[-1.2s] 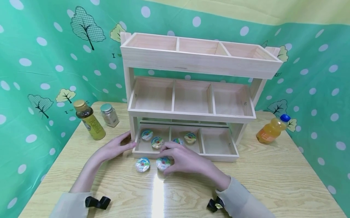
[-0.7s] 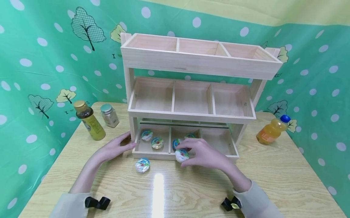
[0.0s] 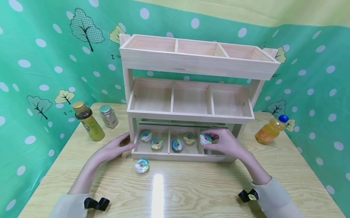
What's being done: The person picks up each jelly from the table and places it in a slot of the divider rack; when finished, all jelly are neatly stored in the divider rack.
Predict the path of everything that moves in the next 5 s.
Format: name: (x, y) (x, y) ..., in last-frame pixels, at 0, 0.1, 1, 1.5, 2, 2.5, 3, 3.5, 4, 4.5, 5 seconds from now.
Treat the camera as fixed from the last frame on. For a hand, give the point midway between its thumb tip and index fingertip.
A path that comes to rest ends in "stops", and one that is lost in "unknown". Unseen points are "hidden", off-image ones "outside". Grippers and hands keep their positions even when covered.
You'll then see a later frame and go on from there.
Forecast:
right hand: (200, 141) (202, 140) (203, 138) (201, 140) (201, 141) (203, 137) (188, 140) (159, 159) (145, 170) (139, 171) (137, 170)

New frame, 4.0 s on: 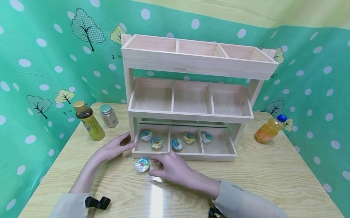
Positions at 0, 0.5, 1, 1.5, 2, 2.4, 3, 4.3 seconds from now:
small jelly cup with printed lid: (143, 165) (142, 164) (142, 165) (146, 167) (163, 164) (185, 156) (216, 145) (217, 145)
right hand: (146, 169) (140, 170) (137, 169) (141, 170) (160, 167) (183, 159) (215, 147) (216, 146)

